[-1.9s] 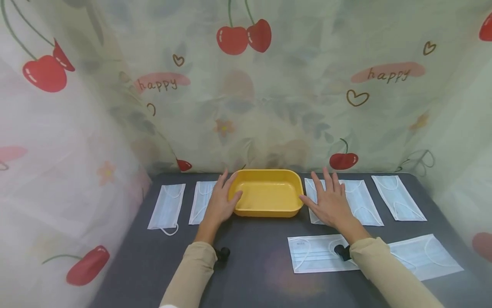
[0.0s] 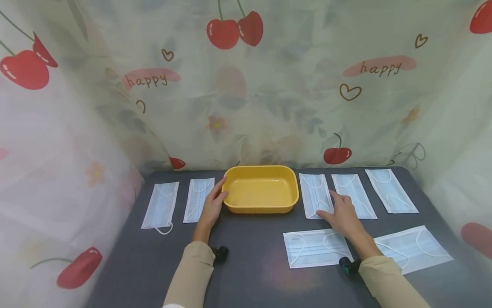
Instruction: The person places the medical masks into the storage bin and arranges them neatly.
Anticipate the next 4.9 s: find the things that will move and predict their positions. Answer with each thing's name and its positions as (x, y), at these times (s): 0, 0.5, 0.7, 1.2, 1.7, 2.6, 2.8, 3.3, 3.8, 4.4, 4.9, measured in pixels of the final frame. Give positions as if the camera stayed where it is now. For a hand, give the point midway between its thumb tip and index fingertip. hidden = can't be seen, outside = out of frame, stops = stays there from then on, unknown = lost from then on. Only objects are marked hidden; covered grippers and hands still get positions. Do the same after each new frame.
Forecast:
light blue medical mask: (316, 196) (315, 196) (315, 196) (313, 197) (316, 196) (322, 188) (324, 188) (327, 179) (322, 167) (307, 163) (289, 165)
right hand: (321, 200) (324, 204) (325, 205) (325, 206) (326, 206) (338, 183) (343, 181) (347, 171) (344, 158) (330, 152) (309, 152)

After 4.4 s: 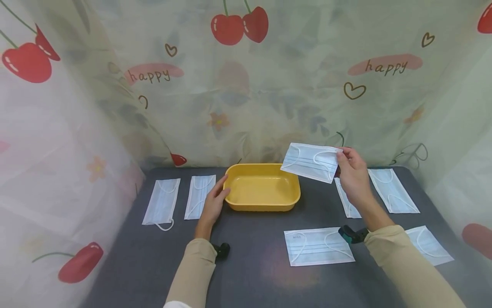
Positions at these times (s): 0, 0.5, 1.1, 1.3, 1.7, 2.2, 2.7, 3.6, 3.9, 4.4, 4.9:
light blue medical mask: (311, 162) (291, 163) (278, 171) (271, 173) (256, 177) (252, 185) (254, 189) (255, 193) stops
right hand: (333, 151) (312, 150) (294, 156) (286, 157) (269, 158) (264, 167) (266, 175) (262, 180) (267, 182) (284, 184) (308, 189)

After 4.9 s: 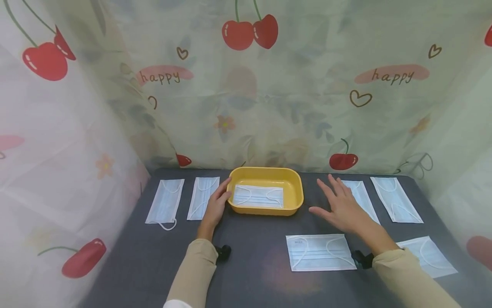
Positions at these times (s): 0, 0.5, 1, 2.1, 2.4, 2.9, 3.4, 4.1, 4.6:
light blue medical mask: (320, 252) (320, 252) (320, 252) (320, 252) (321, 252) (318, 252) (316, 246) (311, 226) (308, 211)
right hand: (312, 194) (322, 207) (323, 217) (331, 230) (333, 235) (330, 234) (326, 221) (326, 204) (327, 194)

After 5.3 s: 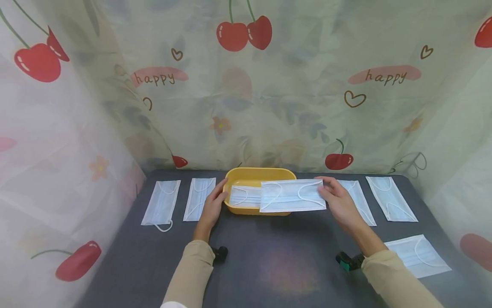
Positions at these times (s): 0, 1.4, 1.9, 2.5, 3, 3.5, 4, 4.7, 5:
light blue medical mask: (292, 196) (269, 181) (261, 180) (253, 183) (252, 187) (252, 190) (254, 193) stops
right hand: (314, 182) (290, 166) (282, 165) (273, 169) (271, 173) (269, 177) (266, 177) (266, 179) (266, 183)

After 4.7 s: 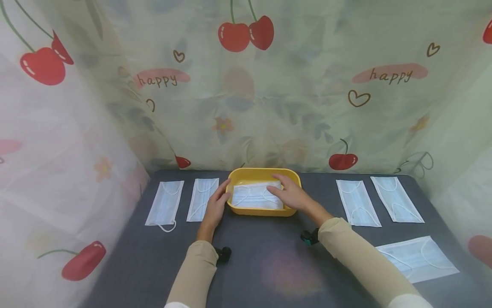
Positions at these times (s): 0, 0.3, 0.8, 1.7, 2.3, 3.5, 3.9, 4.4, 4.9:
right hand: (269, 180) (269, 184) (272, 187) (287, 190) (302, 193) (333, 197) (344, 201) (356, 206) (359, 210)

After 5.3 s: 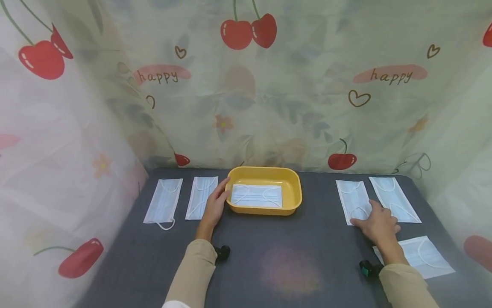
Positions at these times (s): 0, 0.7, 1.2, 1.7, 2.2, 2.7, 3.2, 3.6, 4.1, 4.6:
light blue medical mask: (355, 203) (354, 201) (351, 195) (347, 195) (350, 192) (347, 191) (343, 182) (341, 178) (331, 175) (319, 169)
right hand: (358, 209) (363, 207) (361, 203) (358, 199) (365, 195) (364, 190) (363, 181) (363, 174) (356, 166) (342, 161)

